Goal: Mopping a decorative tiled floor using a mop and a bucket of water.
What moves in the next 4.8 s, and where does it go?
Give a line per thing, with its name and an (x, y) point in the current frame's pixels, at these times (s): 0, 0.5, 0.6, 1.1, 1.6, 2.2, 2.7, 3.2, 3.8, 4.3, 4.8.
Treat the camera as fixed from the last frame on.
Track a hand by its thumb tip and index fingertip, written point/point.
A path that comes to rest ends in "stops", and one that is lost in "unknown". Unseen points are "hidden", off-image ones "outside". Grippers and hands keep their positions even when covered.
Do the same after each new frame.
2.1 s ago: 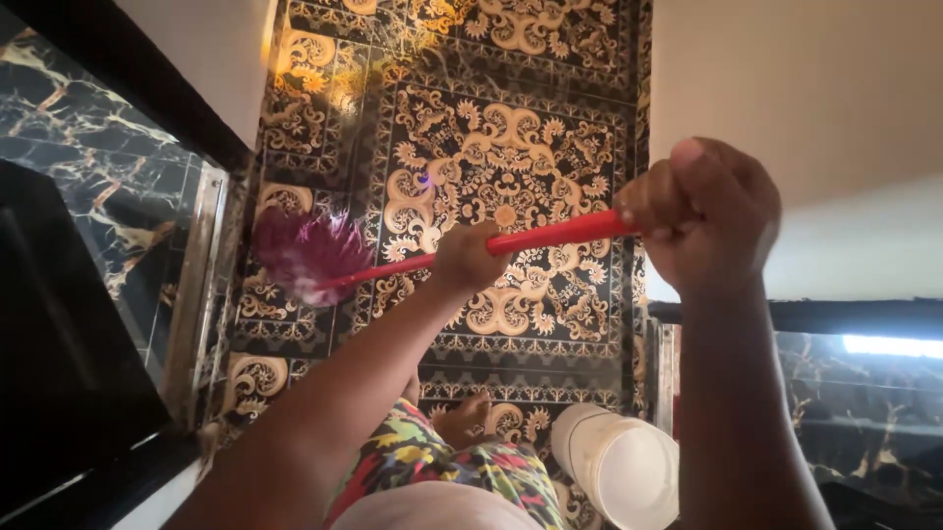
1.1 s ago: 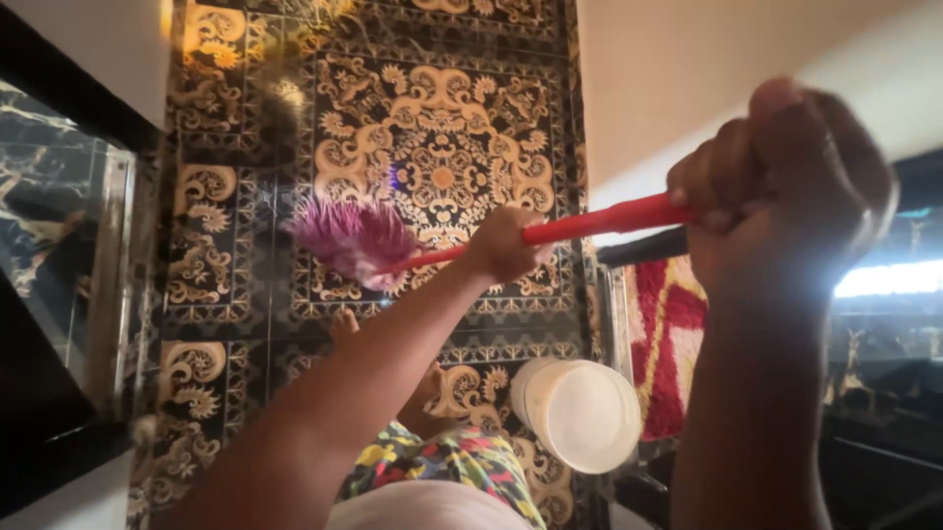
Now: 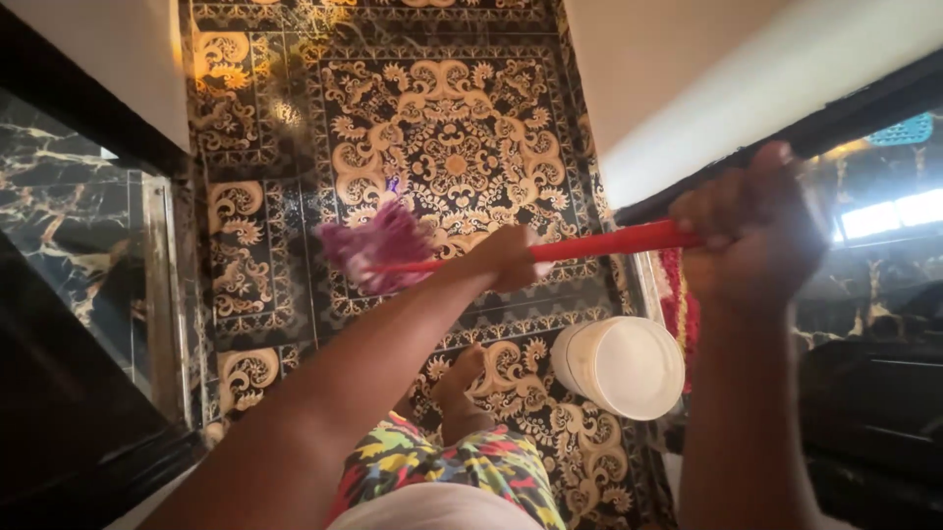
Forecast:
red-handled mop with purple head: (430, 266) (416, 328) (440, 329) (638, 372) (783, 426) (829, 386) (740, 492) (730, 503) outside outside outside
left hand: (546, 266)/(535, 268) (513, 284)/(512, 302) (534, 285)/(528, 306) (681, 364)/(679, 368) (816, 409)/(800, 412) (801, 390)/(783, 401) (764, 471)/(747, 472) (774, 489)/(752, 483) outside (528, 529)/(506, 528) outside
right hand: (783, 150)/(769, 230) (641, 352)/(635, 406) (648, 380)/(661, 462) (891, 464)/(898, 506) outside outside outside outside outside outside outside

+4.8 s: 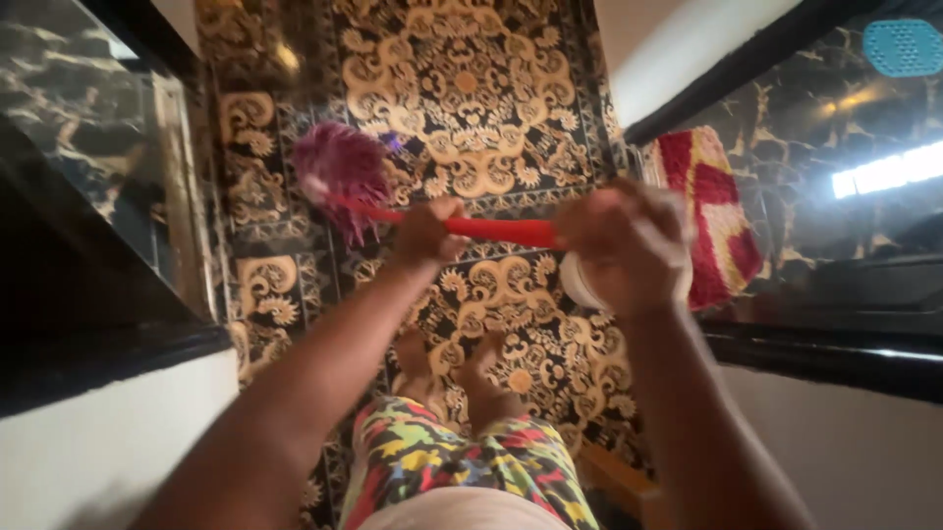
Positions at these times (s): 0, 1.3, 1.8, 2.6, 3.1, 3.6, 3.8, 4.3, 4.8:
red-handled mop with purple head: (387, 215) (750, 443) (824, 479) (805, 311) (891, 279) (858, 176) (850, 176) (800, 192) (773, 189)
white plastic bucket: (581, 283) (581, 283) (581, 283) (581, 283) (581, 283) (581, 283) (581, 283) (691, 251) (662, 257)
left hand: (465, 225)/(459, 223) (769, 418)/(758, 422) (834, 446)/(806, 443) (773, 342)/(753, 344) (829, 284)/(796, 297) (874, 183)/(850, 191) (866, 179)/(844, 187) (810, 192)/(796, 200) (783, 190)/(770, 196)
right hand: (615, 193)/(608, 231) outside outside outside outside outside/(927, 226) (855, 241)/(842, 254) (742, 258)/(744, 271) (695, 274)/(688, 276)

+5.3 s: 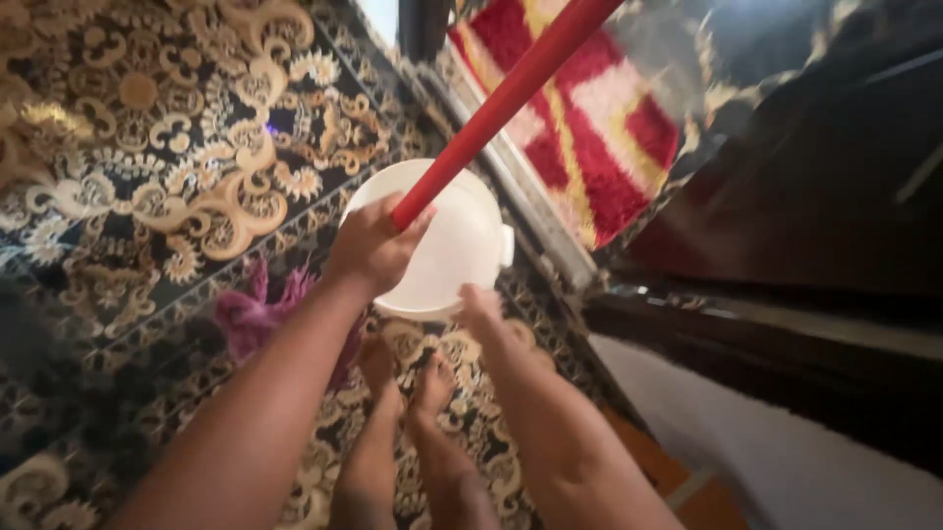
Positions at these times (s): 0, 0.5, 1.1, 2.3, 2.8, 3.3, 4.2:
red-handled mop with purple head: (407, 211) (261, 141) (249, 117) outside hidden outside hidden
white plastic bucket: (430, 240) (343, 142) (318, 91) (337, 99) stops
left hand: (433, 207)/(419, 209) (284, 134)/(286, 143) (258, 114)/(258, 107) outside outside outside outside
right hand: (458, 306)/(461, 293) (342, 200)/(359, 180) (307, 105)/(317, 105) unknown

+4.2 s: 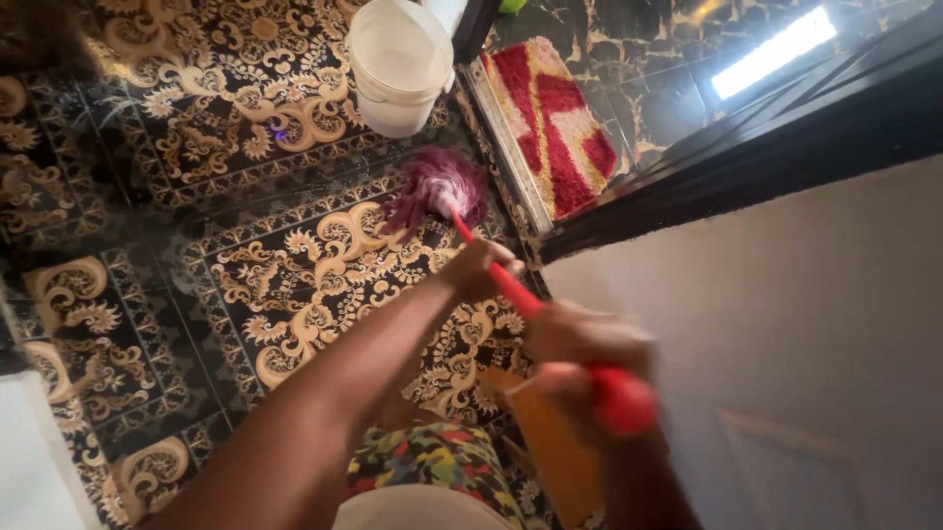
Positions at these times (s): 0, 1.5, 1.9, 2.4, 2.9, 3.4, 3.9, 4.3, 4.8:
red-handled mop with purple head: (501, 275) outside outside outside outside outside outside outside outside
left hand: (518, 267)/(501, 286) (96, 473)/(110, 488) (51, 500)/(75, 504) outside outside outside outside outside outside

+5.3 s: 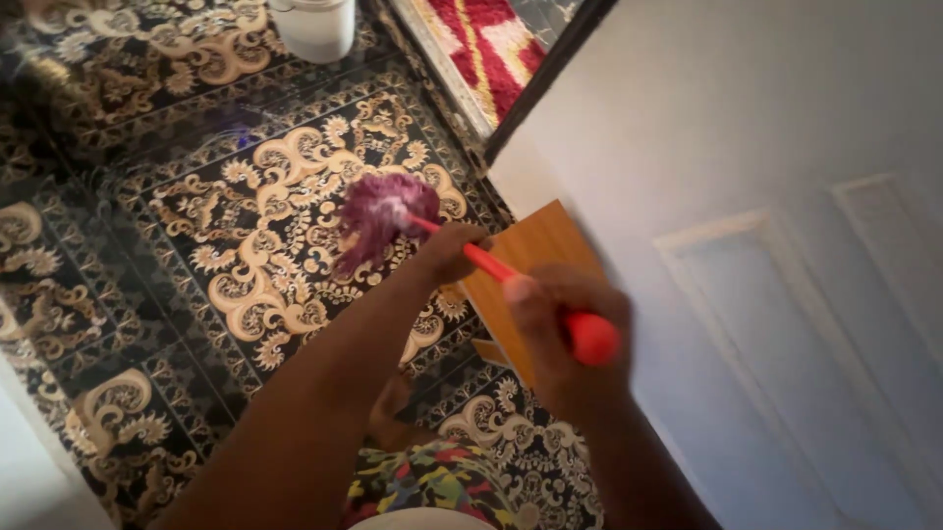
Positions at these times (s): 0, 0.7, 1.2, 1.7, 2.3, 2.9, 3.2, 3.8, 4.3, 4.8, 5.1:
red-handled mop with purple head: (476, 255) (374, 392) (384, 394) (329, 408) outside outside outside outside outside outside outside
left hand: (488, 254)/(479, 256) (367, 401)/(360, 403) (384, 398)/(369, 405) (368, 453)/(368, 448) outside outside outside outside outside outside outside
right hand: (527, 287)/(537, 319) (478, 405)/(482, 454) outside outside unknown

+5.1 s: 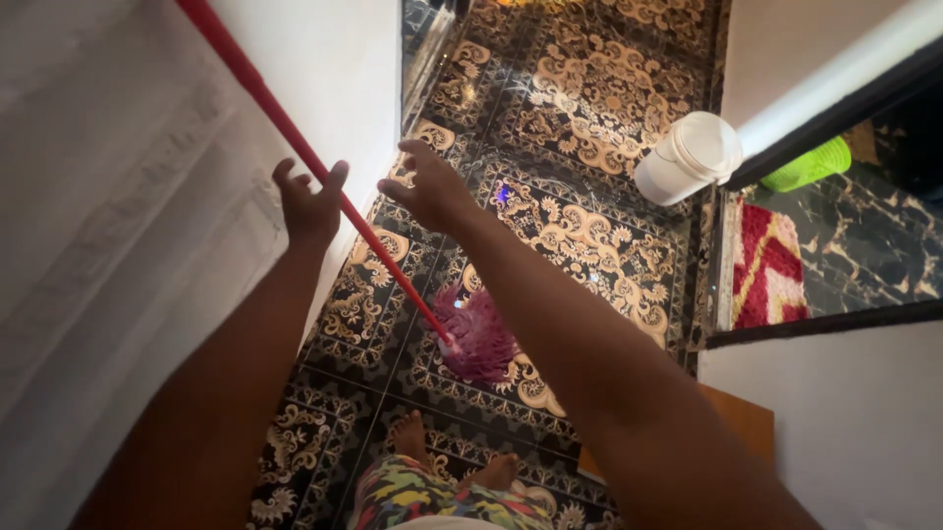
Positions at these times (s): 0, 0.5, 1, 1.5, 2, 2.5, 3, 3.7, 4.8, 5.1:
square wooden stool: (737, 427) (737, 427) (737, 427) (737, 427) outside (792, 443) (761, 292) (750, 255) (753, 266) (753, 266)
left hand: (343, 168)/(291, 163) (481, 289)/(437, 274) (757, 373)/(741, 354) (805, 412)/(791, 396) (801, 488)/(782, 469) (797, 390)/(771, 388) (762, 258)/(738, 254) (742, 229)/(727, 227) (561, 290)/(515, 307) (475, 203)/(408, 207)
right hand: (380, 184)/(404, 146) (643, 260)/(668, 242) (878, 487)/(890, 501) outside outside (848, 501)/(827, 504) (810, 325)/(800, 332) (796, 279)/(790, 285) (777, 295)/(779, 282) (667, 247)/(674, 229)

